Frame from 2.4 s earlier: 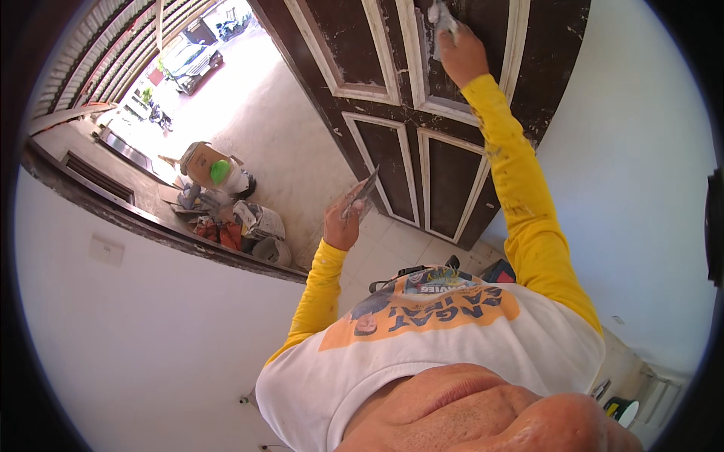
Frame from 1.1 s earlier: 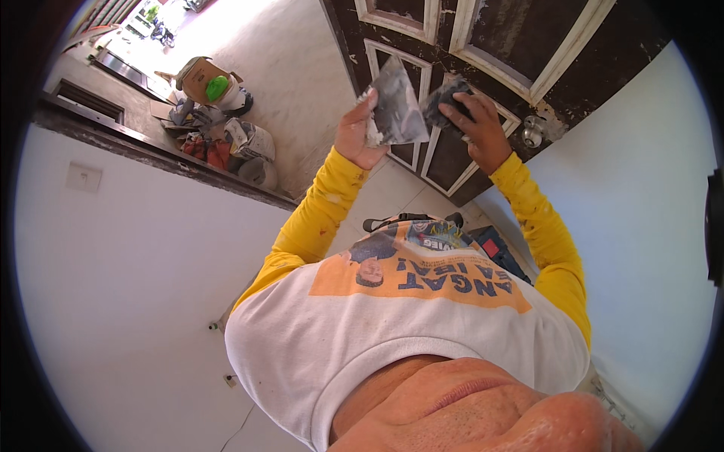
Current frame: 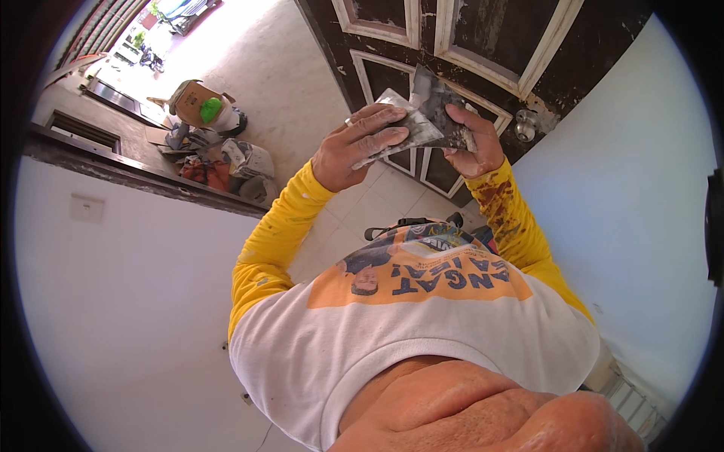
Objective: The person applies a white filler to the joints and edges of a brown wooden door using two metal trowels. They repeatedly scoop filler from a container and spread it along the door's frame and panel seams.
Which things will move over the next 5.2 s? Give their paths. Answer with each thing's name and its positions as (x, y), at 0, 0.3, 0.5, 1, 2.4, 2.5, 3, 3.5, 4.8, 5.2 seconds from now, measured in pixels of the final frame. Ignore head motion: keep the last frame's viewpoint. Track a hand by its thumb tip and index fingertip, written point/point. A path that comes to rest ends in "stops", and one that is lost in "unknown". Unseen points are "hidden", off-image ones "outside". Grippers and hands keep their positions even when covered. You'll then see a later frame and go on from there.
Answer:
wide metal putty scraper: (405, 124) (368, 106) (388, 100) (382, 101) (377, 123) (375, 109) (381, 99) (360, 99) (359, 99) (378, 106)
wide metal putty scraper: (441, 107) (484, 89) (454, 89) (431, 126) (405, 86) (396, 119) (441, 107) (486, 84) (396, 124) (473, 49)
left hand: (383, 149)/(404, 131) (353, 119)/(355, 100) (355, 96)/(363, 83) (391, 112)/(386, 86) (354, 123)/(360, 107) (368, 122)/(380, 101) (376, 114)/(373, 84) (360, 118)/(353, 95) (354, 112)/(355, 90) (373, 118)/(380, 99)
right hand: (444, 132)/(440, 105) (507, 106)/(500, 85) (461, 112)/(466, 91) (457, 123)/(439, 115) (436, 110)/(411, 86) (431, 138)/(398, 122) (471, 95)/(455, 91) (499, 102)/(508, 82) (432, 120)/(412, 110) (493, 63)/(485, 46)

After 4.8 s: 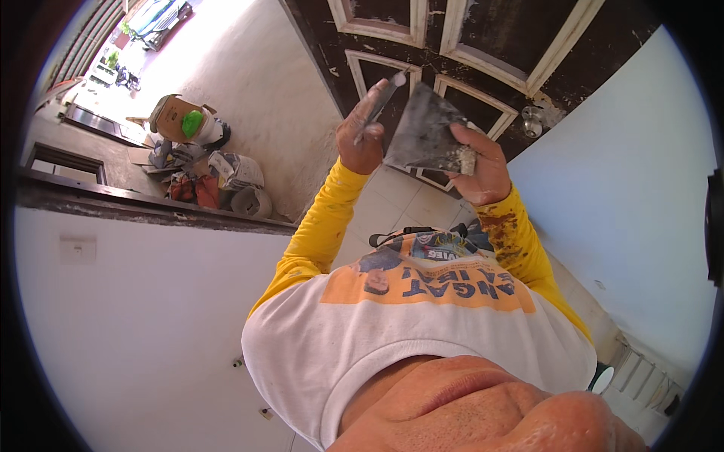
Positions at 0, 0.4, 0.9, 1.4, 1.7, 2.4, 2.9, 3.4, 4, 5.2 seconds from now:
wide metal putty scraper: (380, 105) (393, 110) (413, 115) (409, 116) (462, 105) (471, 120) (497, 107) (444, 112) (407, 126) (516, 246)
wide metal putty scraper: (428, 133) (499, 54) outside (505, 82) (517, 114) (483, 149) (524, 155) (532, 16) outside (495, 290)
left hand: (375, 119)/(375, 95) (388, 122)/(394, 103) (411, 124)/(409, 112) (392, 111)/(396, 108) (441, 84)/(458, 83) (477, 95)/(482, 111) (484, 114)/(500, 100) (439, 118)/(442, 108) (398, 130)/(397, 121) (517, 223)/(521, 224)
right hand: (465, 128)/(444, 118) (518, 68)/(510, 51) outside (517, 100)/(524, 84) (532, 127)/(550, 118) (490, 180)/(486, 155) (556, 175)/(549, 153) (535, 21)/(533, 25) outside (496, 298)/(514, 286)

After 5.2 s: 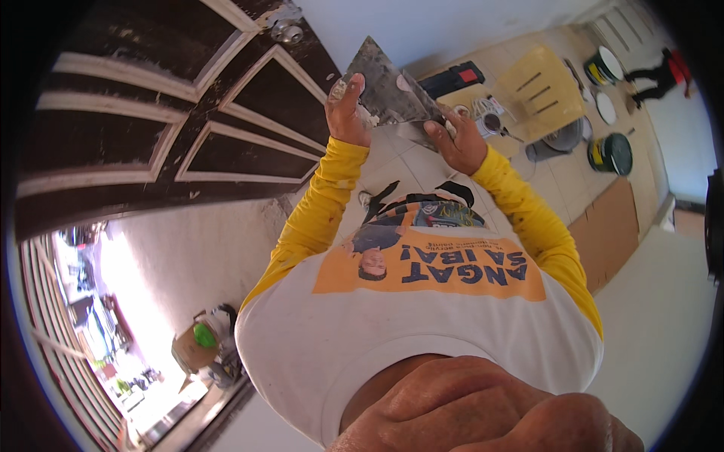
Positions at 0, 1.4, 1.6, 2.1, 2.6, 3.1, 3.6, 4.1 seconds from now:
wide metal putty scraper: (382, 88) (248, 163) (286, 154) (455, 131) (486, 106) (453, 68) (372, 22) (232, 63)
wide metal putty scraper: (421, 127) (128, 90) (305, 54) (533, 146) (541, 113) (487, 60) (425, 45) (289, 11)
left hand: (355, 81)/(362, 77) (246, 171)/(243, 172) (274, 157)/(274, 157) (441, 115)/(454, 111) (466, 91)/(473, 80) (460, 69)/(465, 55) (360, 40)/(339, 16) (218, 73)/(216, 65)
right hand: (428, 129)/(428, 104) (143, 79)/(129, 82) (330, 52)/(309, 44) (547, 157)/(538, 148) (552, 119)/(549, 96) (511, 58)/(497, 51) (445, 53)/(433, 37) (316, 2)/(285, 4)

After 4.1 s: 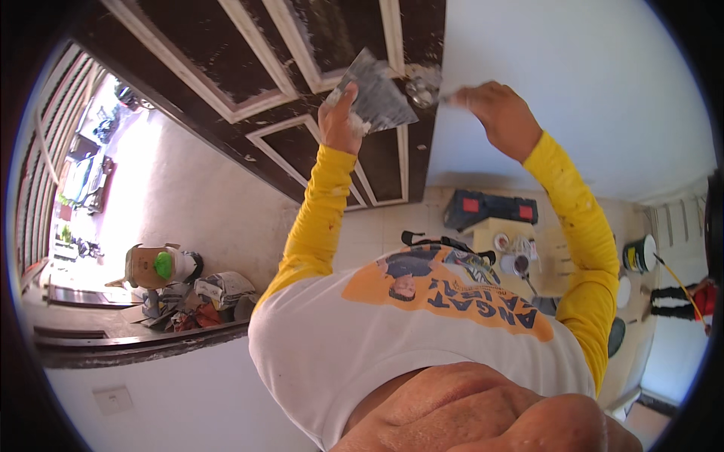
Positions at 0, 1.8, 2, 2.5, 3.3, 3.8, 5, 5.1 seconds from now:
wide metal putty scraper: (374, 97) (486, 310) (476, 304) (496, 291) (492, 280) (522, 262) (551, 245) (555, 242)
wide metal putty scraper: (450, 99) (520, 307) (521, 306) (523, 305) (527, 303) (537, 322) (556, 328) (567, 330)
long thin mixing stick: (529, 284) (529, 284) (526, 272) (529, 272) (530, 284) (545, 294) (569, 285) (573, 283)
left hand: (358, 97)/(361, 87) (497, 289)/(480, 293) (492, 282)/(480, 284) (509, 270)/(499, 273) (499, 263)/(493, 267) (522, 249)/(519, 251) (545, 228)/(550, 233) (549, 227)/(554, 232)
right hand: (473, 109)/(451, 91) (528, 303)/(529, 301) (522, 283)/(522, 285) (527, 285)/(527, 283) (527, 309)/(531, 307) (538, 323)/(542, 324) (565, 325)/(561, 316) (573, 323)/(567, 314)

